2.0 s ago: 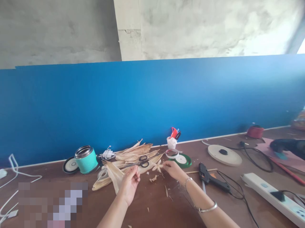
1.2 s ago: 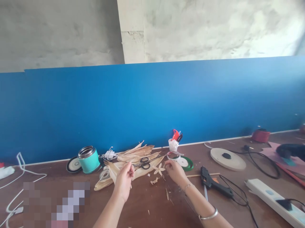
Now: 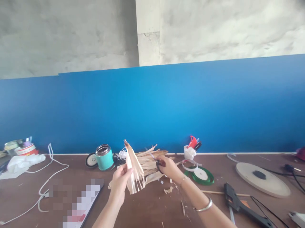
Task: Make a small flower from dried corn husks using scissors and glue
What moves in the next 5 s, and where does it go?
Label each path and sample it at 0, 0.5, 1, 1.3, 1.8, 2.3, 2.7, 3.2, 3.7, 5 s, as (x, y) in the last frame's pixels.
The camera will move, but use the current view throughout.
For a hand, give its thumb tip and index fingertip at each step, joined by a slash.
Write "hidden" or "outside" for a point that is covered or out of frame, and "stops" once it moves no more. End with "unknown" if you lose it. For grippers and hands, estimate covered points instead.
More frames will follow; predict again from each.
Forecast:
black-handled scissors: (158, 163) (165, 162) (170, 156) (161, 163) (165, 162) (162, 162) (150, 172) (162, 164) (160, 176) (157, 179)
fringed dried corn husk: (134, 168) (150, 161) (152, 156) (152, 161) (154, 157) (147, 159) (146, 152) (145, 154) (137, 152) (140, 153)
left hand: (134, 168)/(130, 164) (148, 165)/(145, 169) (153, 168)/(153, 171) (158, 180)/(160, 180) (160, 172)/(158, 171) (151, 167)/(150, 168) (152, 166)/(154, 168) (150, 165)/(151, 164) (143, 161)/(143, 159) (145, 163)/(145, 166)
right hand: (159, 166)/(155, 161) (157, 167)/(164, 161) (165, 158)/(167, 157) (157, 170)/(158, 164) (159, 169)/(162, 162) (157, 170)/(161, 163) (162, 180)/(151, 171) (154, 171)/(160, 163) (158, 182)/(156, 180) (154, 186)/(154, 186)

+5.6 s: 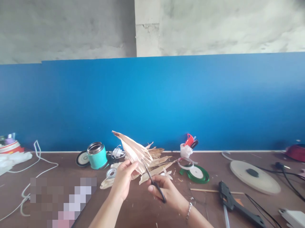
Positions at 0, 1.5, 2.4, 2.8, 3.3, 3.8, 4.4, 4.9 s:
black-handled scissors: (152, 181) (155, 186) (155, 187) (155, 186) (155, 186) (155, 184) stops
right hand: (148, 188)/(149, 188) (149, 195)/(152, 194) (150, 197)/(151, 194) (150, 196)/(150, 192) (149, 197)/(151, 192) (150, 195)/(152, 192) (151, 193)/(152, 191) (151, 192)/(153, 190)

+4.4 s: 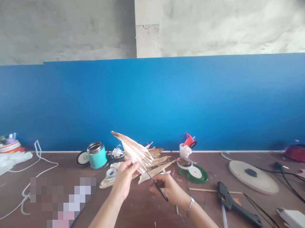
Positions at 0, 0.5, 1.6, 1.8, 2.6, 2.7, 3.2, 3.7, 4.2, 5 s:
black-handled scissors: (154, 182) (154, 182) (155, 184) (155, 184) (155, 184) (155, 184) (155, 184) (155, 184) (154, 183) (162, 173)
fringed dried corn husk: (135, 151) (135, 153) (136, 155) (137, 155) (137, 156) (137, 156) (138, 156) (137, 156) (132, 154) (141, 164)
left hand: (141, 162)/(140, 162) (141, 162)/(141, 163) (144, 164)/(142, 168) (146, 166)/(144, 169) (146, 168)/(145, 171) (146, 167)/(145, 172) (147, 169)/(146, 174) (147, 168)/(146, 174) (139, 163)/(137, 164) (152, 173)/(152, 171)
right hand: (150, 192)/(151, 190) (150, 191)/(151, 190) (148, 189)/(151, 188) (148, 189)/(151, 188) (147, 188)/(151, 188) (147, 188)/(150, 187) (147, 187)/(152, 189) (148, 186)/(151, 188) (151, 195)/(152, 190) (154, 174)/(158, 171)

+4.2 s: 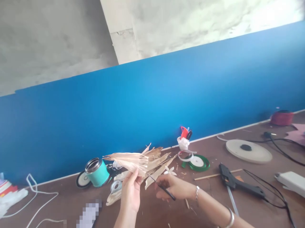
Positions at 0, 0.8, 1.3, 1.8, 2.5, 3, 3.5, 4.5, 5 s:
black-handled scissors: (159, 185) (164, 172) (163, 174) (160, 181) (156, 186) stops
fringed dried corn husk: (131, 161) (142, 169) (140, 171) (124, 164) (129, 163) (131, 163) (131, 163) (133, 160) (135, 160)
left hand: (140, 169)/(138, 171) (154, 175)/(154, 173) (150, 174)/(150, 181) (133, 166)/(132, 169) (138, 167)/(137, 168) (139, 168)/(139, 170) (139, 168)/(139, 170) (140, 170)/(140, 168) (142, 171)/(140, 168)
right hand: (158, 198)/(158, 193) (157, 175)/(161, 171) (155, 180)/(160, 174) (159, 188)/(157, 180) (152, 194)/(152, 193) stops

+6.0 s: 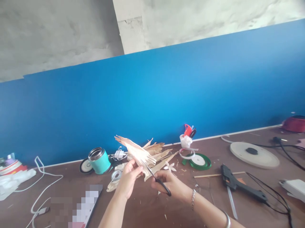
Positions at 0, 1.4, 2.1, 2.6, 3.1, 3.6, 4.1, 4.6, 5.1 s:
left hand: (145, 165)/(145, 161) (145, 167)/(143, 158) (144, 169)/(144, 161) (143, 167)/(142, 158) (142, 162)/(140, 155) (141, 162)/(140, 156) (141, 163)/(141, 158) stops
right hand: (149, 187)/(155, 187) (152, 189)/(155, 188) (154, 192)/(156, 189) (154, 193)/(155, 190) (153, 194)/(153, 190) (154, 192)/(154, 190) (154, 190)/(155, 188) stops

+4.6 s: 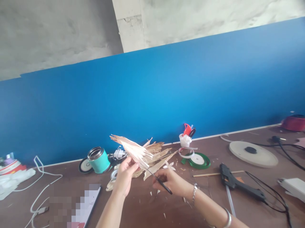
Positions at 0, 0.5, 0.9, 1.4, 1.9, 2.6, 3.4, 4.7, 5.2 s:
fringed dried corn husk: (135, 151) (136, 152) (137, 153) (138, 153) (139, 154) (140, 155) (135, 152) (144, 154) (146, 154)
left hand: (141, 162)/(141, 156) (142, 163)/(142, 157) (144, 163)/(143, 159) (145, 165)/(144, 162) (147, 166)/(146, 164) (149, 166)/(147, 162) (139, 159)/(139, 158) (146, 163)/(147, 157) (146, 166)/(146, 156)

